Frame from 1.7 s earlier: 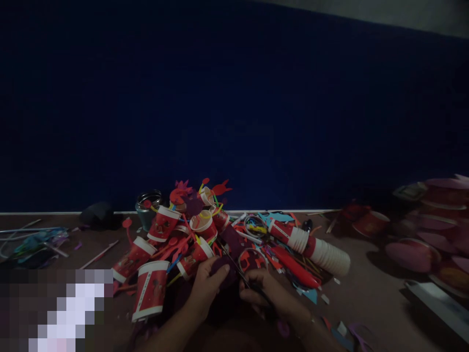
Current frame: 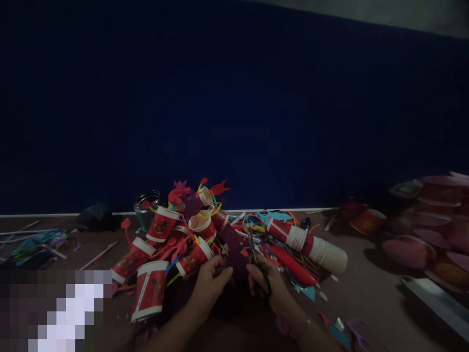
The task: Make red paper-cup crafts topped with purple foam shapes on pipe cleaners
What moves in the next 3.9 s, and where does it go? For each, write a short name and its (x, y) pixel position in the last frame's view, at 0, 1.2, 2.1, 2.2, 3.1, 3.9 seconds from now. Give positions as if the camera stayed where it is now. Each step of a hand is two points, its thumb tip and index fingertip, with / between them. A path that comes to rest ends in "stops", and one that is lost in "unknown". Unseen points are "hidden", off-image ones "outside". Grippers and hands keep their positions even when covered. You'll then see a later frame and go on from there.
black scissors: (256, 264) (247, 277) (246, 277) (245, 277) (247, 235) (254, 264)
left hand: (235, 267)/(230, 272) (225, 259)/(220, 270) (225, 259)/(217, 271) (225, 259)/(216, 270) (229, 286)/(238, 275) (223, 265)/(222, 261)
right hand: (244, 264)/(250, 271) (237, 285)/(241, 288) (234, 286)/(240, 288) (233, 288)/(240, 288) (242, 239)/(241, 230) (239, 257)/(243, 247)

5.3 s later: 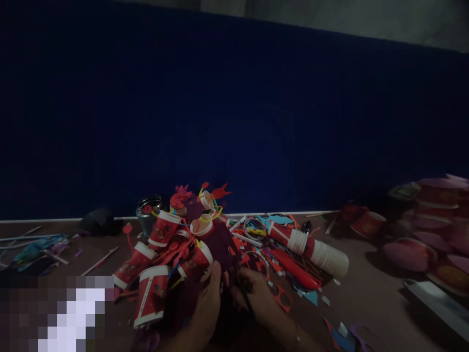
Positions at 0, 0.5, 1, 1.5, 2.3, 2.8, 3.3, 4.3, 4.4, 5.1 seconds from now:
black scissors: (239, 284) (249, 279) (250, 280) (250, 282) (250, 279) (250, 277) (250, 273) (249, 269) (249, 269) (253, 268)
small purple foam piece: hidden hidden (208, 288) (208, 288) (210, 287) (206, 288) (206, 286) (203, 279) (203, 279) (199, 272)
dark purple foam sheet: (221, 250) (231, 253) (231, 255) (232, 256) (233, 256) (233, 256) (233, 255) (232, 253) stops
left hand: (216, 263)/(227, 281) (233, 273)/(235, 267) (228, 270)/(228, 284) (228, 271)/(228, 285) (229, 270)/(229, 286) (227, 268)/(226, 283) (230, 267)/(228, 279) (225, 264)/(225, 271) (225, 264)/(224, 271) (222, 263)/(220, 259)
right hand: (226, 290)/(230, 288) (231, 283)/(227, 273) (229, 283)/(234, 280) (231, 283)/(236, 281) (232, 280)/(238, 280) (232, 280)/(237, 277) (234, 277)/(235, 272) (233, 274)/(234, 265) (233, 273)/(235, 263) (241, 275)/(241, 260)

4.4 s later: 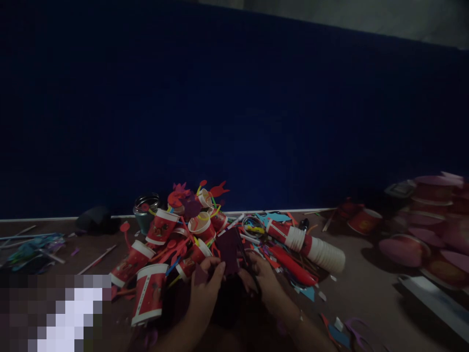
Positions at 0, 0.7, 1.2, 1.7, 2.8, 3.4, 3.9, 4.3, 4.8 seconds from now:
black scissors: (247, 266) (251, 265) (255, 266) (256, 265) (247, 270) (242, 282) stops
small purple foam piece: (202, 277) (197, 270) (197, 269) (199, 267) hidden hidden hidden hidden hidden
dark purple foam sheet: (230, 250) (228, 251) (228, 254) (230, 256) (214, 248) (214, 249) (218, 245) stops
left hand: (223, 262)/(222, 268) (220, 261)/(218, 257) (219, 262)/(219, 259) (222, 264)/(221, 262) (221, 262)/(216, 266) (222, 261)/(215, 270) stops
right hand: (231, 271)/(233, 261) (239, 272)/(239, 257) (246, 274)/(243, 263) (247, 272)/(244, 261) (233, 274)/(233, 273) (233, 296)/(232, 294) (234, 294)/(234, 295) (235, 294)/(236, 296) (232, 298)/(234, 296)

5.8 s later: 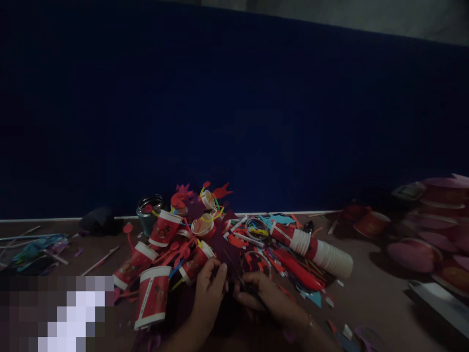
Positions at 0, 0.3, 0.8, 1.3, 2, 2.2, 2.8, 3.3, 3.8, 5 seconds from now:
black scissors: (244, 286) (244, 288) (244, 288) (245, 288) (245, 287) (246, 286) (248, 285) (249, 286) (258, 288) hidden
dark purple foam sheet: (224, 248) (225, 251) (228, 254) (229, 253) (231, 253) (233, 254) (236, 256) (240, 259) (246, 266) (248, 267)
left hand: (227, 264)/(223, 278) (228, 265)/(225, 278) (229, 267)/(227, 279) (230, 268)/(227, 280) (230, 268)/(228, 280) (230, 268)/(227, 280) (231, 268)/(228, 280) (232, 269)/(229, 281) (235, 271)/(230, 285) (236, 271)/(232, 282)
right hand: (233, 305)/(239, 301) (234, 304)/(236, 301) (233, 301)/(238, 302) (235, 304)/(239, 303) (236, 304)/(239, 303) (235, 303)/(241, 301) (239, 303)/(242, 302) (243, 305)/(242, 309) (252, 304)/(249, 310) unknown

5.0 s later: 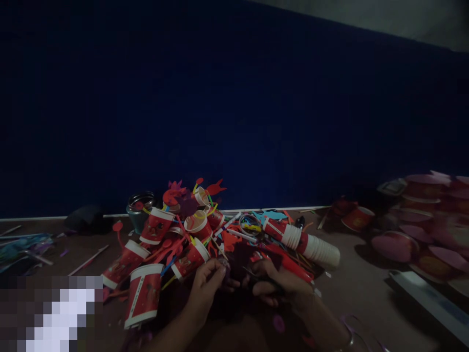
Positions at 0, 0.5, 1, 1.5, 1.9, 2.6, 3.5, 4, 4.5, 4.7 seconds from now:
black scissors: hidden (256, 265) (255, 269) (247, 271) (241, 274) (241, 273) (241, 273) (242, 273) (244, 269) (244, 269)
dark purple foam sheet: (240, 262) (241, 256) (238, 263) (210, 253) (220, 259) stops
left hand: (229, 266)/(225, 277) (231, 269)/(226, 282) (233, 274)/(234, 273) (213, 255)/(204, 253) (222, 262)/(213, 263) (225, 262)/(223, 268) (228, 262)/(225, 270) (228, 261)/(228, 262) (227, 261)/(225, 258) (225, 259)/(222, 266)

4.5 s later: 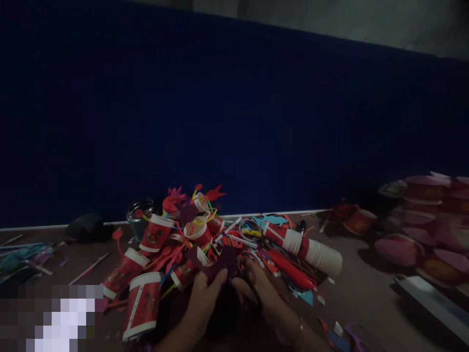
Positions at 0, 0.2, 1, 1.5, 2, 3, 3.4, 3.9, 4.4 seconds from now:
dark purple foam sheet: (224, 264) (223, 265) (220, 266) (216, 262) (215, 263) (215, 257) stops
left hand: (227, 268)/(225, 265) (225, 266)/(223, 273) (226, 269)/(224, 274) (222, 264)/(219, 274) (226, 268)/(220, 282) (221, 262)/(216, 276) (224, 266)/(222, 275) stops
right hand: (231, 280)/(232, 262) (231, 279)/(233, 268) (230, 287)/(229, 262) (230, 285)/(230, 266) (231, 294)/(227, 266) (230, 295)/(228, 271) stops

